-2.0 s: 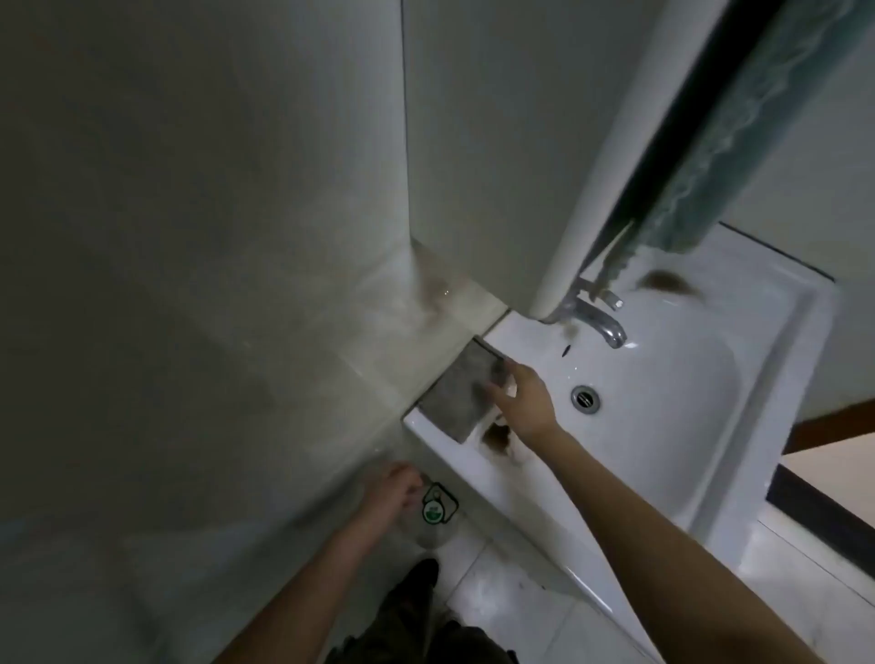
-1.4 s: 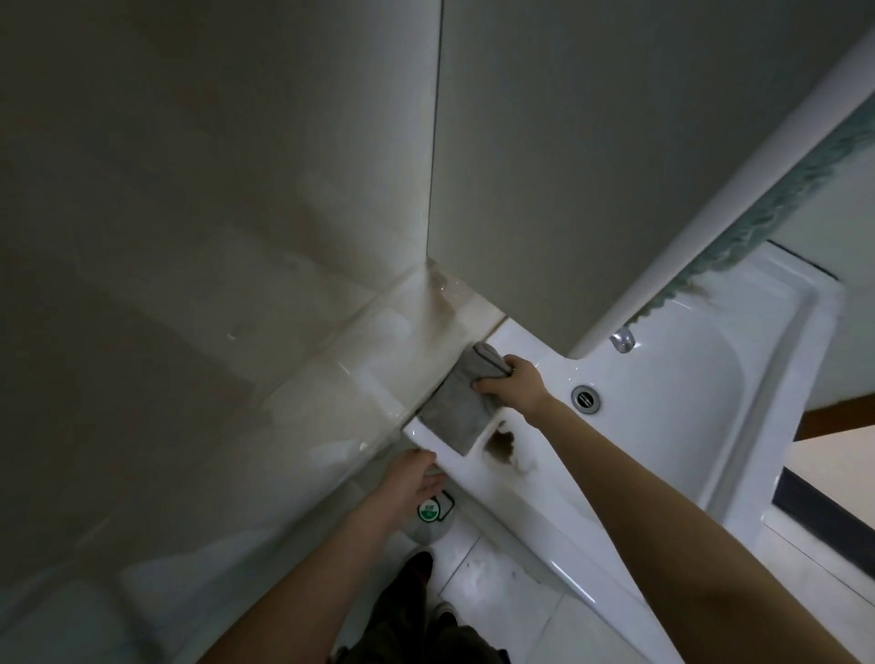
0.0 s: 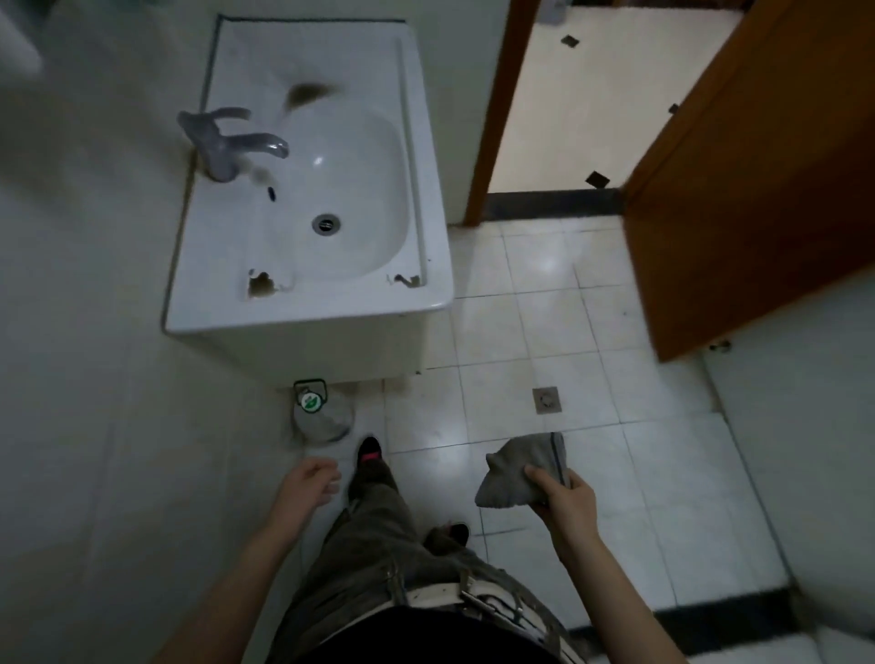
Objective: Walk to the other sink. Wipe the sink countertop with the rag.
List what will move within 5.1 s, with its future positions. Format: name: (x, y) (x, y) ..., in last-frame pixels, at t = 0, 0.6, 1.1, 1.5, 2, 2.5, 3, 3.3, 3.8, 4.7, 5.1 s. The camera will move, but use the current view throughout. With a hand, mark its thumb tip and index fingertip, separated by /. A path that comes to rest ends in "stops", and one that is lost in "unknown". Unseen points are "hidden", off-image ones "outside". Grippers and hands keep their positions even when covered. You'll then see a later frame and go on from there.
gray folded rag: (522, 470) (625, 394) (750, 296) (730, 185) (641, 92) (572, 29) (499, 43) (446, 40) outside (230, 30) (234, 67)
left hand: (331, 472)/(336, 472) (408, 423)/(414, 428) (546, 269)/(552, 271) (582, 241)/(587, 244) (565, 203)/(569, 204) (530, 117)/(532, 121) (560, 139)/(559, 144) (499, 143)/(499, 144) (375, 98)/(367, 103) (373, 99)/(349, 123) (366, 124)/(353, 129)
right hand: (527, 471)/(532, 466) (633, 394)/(635, 394) (758, 291)/(763, 294) (738, 176)/(733, 184) (648, 87)/(645, 88) (576, 28)/(572, 31) (502, 40)/(493, 41) (449, 34)/(439, 40) outside (235, 39)/(225, 40) (246, 79)/(217, 79)

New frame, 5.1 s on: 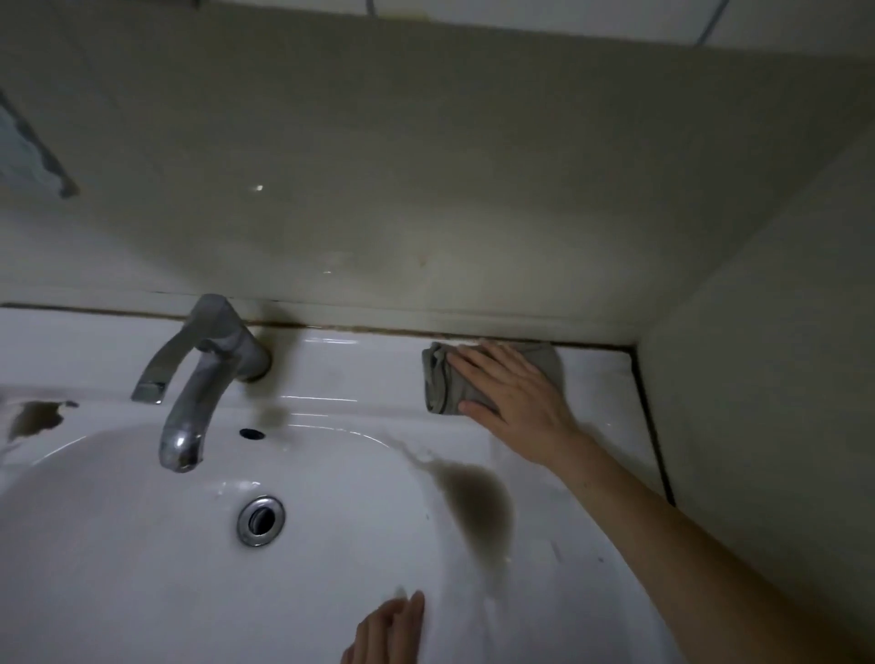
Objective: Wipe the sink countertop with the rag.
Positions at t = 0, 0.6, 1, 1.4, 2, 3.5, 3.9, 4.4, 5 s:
gray folded rag: (489, 376) (521, 373) (599, 414) outside outside outside outside (578, 588) (484, 562)
left hand: (442, 652)/(438, 612) outside/(431, 623) (458, 663)/(426, 611) outside/(417, 592) outside/(412, 601) outside/(419, 593) outside/(418, 594) outside/(417, 590) outside/(409, 582)
right hand: (461, 397)/(455, 351) (496, 389)/(499, 353) (580, 423)/(586, 386) outside outside/(640, 646) outside outside (572, 573)/(585, 532) (495, 578)/(471, 530)

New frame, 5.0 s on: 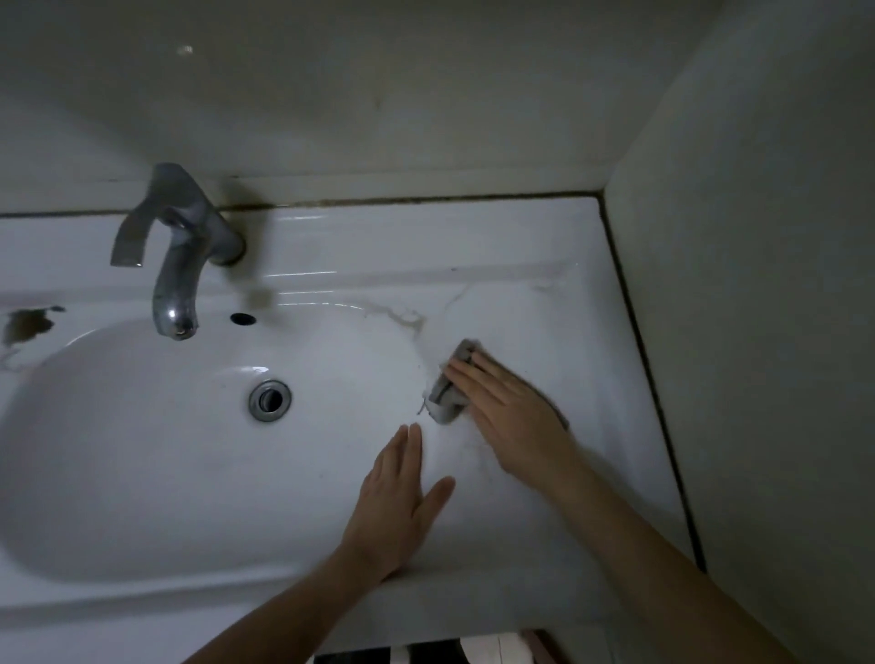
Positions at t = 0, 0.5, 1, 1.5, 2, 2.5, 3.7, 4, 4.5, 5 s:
gray folded rag: (472, 392) (407, 343) (563, 309) (480, 320) (381, 325) (498, 268) (500, 330) (516, 354) (491, 402) (487, 406)
left hand: (449, 479)/(409, 422) (451, 481)/(416, 422) (449, 483)/(410, 418) (455, 489)/(418, 452) (430, 480)/(406, 408) (455, 486)/(418, 442) (449, 466)/(409, 436) (448, 480)/(413, 417) (450, 481)/(412, 422) (458, 482)/(413, 424)
right hand: (482, 403)/(458, 368) (407, 343)/(391, 315) (544, 316)/(549, 284) (452, 323)/(470, 282) (366, 326)/(357, 299) (508, 250)/(494, 224) (524, 290)/(504, 285) (504, 341)/(497, 325) (490, 357)/(471, 345) (476, 399)/(468, 377)

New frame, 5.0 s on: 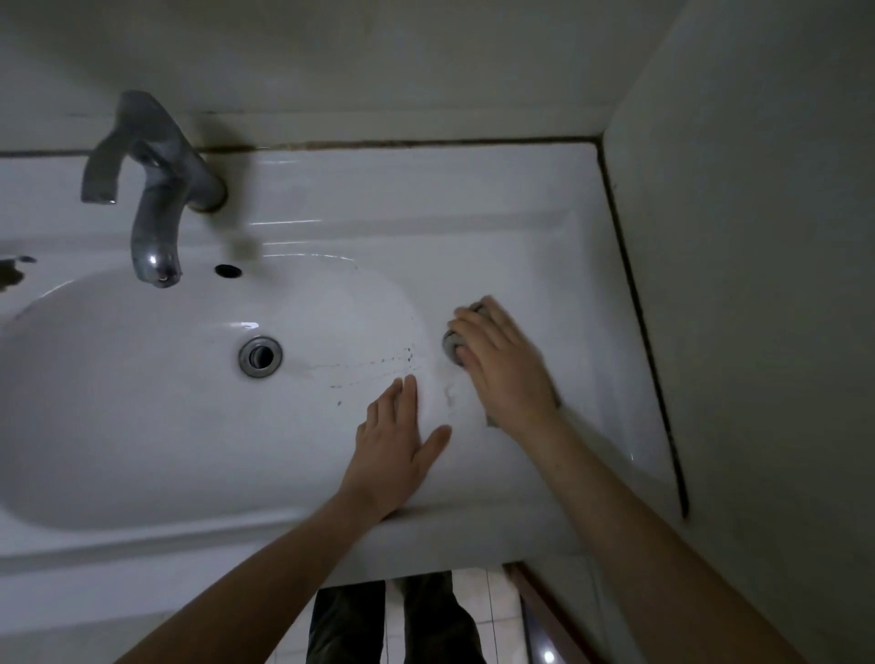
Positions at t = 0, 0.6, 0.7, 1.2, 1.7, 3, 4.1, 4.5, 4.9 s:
gray folded rag: (481, 356) (436, 383) (399, 409) (413, 420) (499, 477) (420, 524) (189, 540) (130, 550) (115, 558)
left hand: (453, 429)/(408, 376) (161, 535)/(174, 524) (161, 537)/(174, 520) (155, 536)/(173, 515) (157, 535)/(174, 512) (158, 535)/(176, 525) (146, 541)/(158, 545) outside/(17, 541) outside/(16, 537)
right hand: (470, 349)/(463, 328) (432, 397)/(420, 359) (409, 432)/(383, 388) (418, 374)/(396, 362) (450, 477)/(428, 457) (410, 514)/(407, 504) (175, 536)/(188, 529) (116, 547)/(139, 536) (107, 560)/(125, 542)

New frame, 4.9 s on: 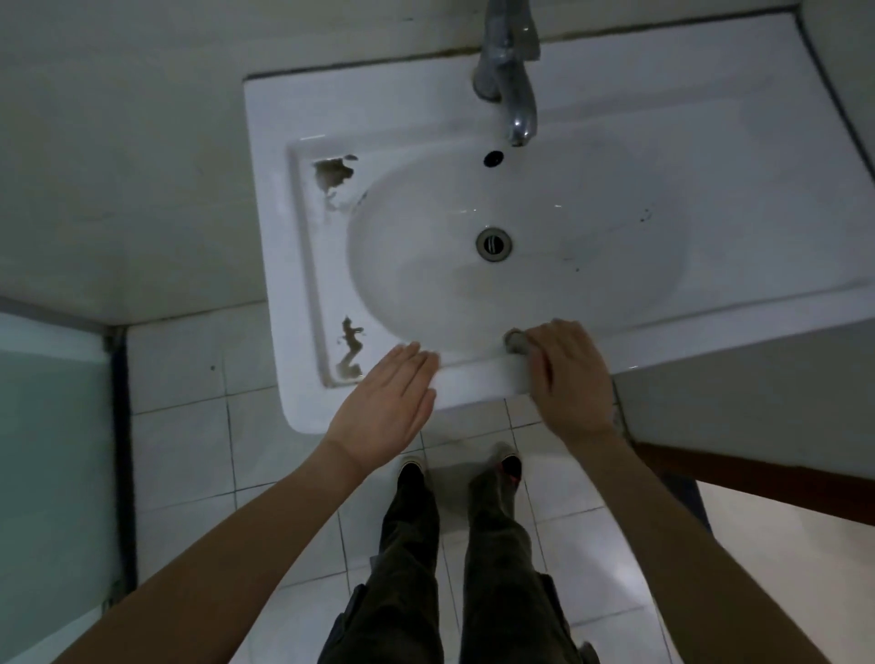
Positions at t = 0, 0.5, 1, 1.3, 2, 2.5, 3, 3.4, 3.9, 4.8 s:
gray folded rag: (530, 346) (467, 353) (538, 340) (478, 353) (330, 382) (353, 170) (323, 193) (382, 215) (333, 197) (392, 168)
left hand: (428, 386)/(428, 353) (425, 382)/(421, 355) (430, 389)/(430, 359) (317, 295)/(294, 250) (276, 261)/(283, 249) (275, 236)/(278, 223) (275, 237)/(283, 229) stops
right hand: (537, 342)/(524, 341) (462, 357)/(455, 354) (547, 337)/(543, 335) (475, 356)/(474, 345) (336, 370)/(327, 363) (365, 125)/(363, 134) (309, 203)/(312, 188) (383, 179)/(385, 186) (318, 209)/(317, 212) (377, 159)/(394, 152)

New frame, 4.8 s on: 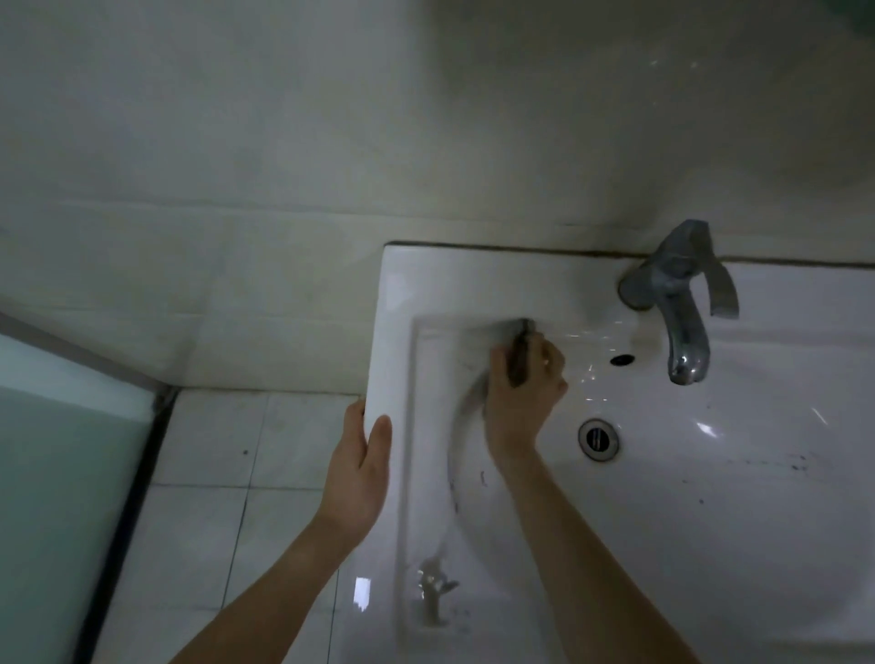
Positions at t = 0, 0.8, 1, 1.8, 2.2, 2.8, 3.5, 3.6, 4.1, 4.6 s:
gray folded rag: (517, 357) (491, 442) (462, 359) (428, 536) (431, 396) (543, 624) (513, 619) (595, 626) (428, 589) (603, 587)
left hand: (382, 418)/(388, 406) (382, 419)/(387, 409) (382, 418)/(388, 406) (382, 415)/(390, 408) (379, 415)/(385, 408) (380, 418)/(382, 425) (382, 418)/(388, 418) (384, 417)/(391, 420) (385, 417)/(394, 423) (380, 420)/(384, 434)
right hand: (505, 348)/(521, 339) (496, 402)/(480, 407) (451, 343)/(455, 345) (432, 559)/(411, 540) (418, 419)/(423, 388) (546, 643)/(523, 635) (524, 637)/(504, 636) (606, 647)/(582, 636) (419, 608)/(415, 605) (604, 580)/(596, 586)

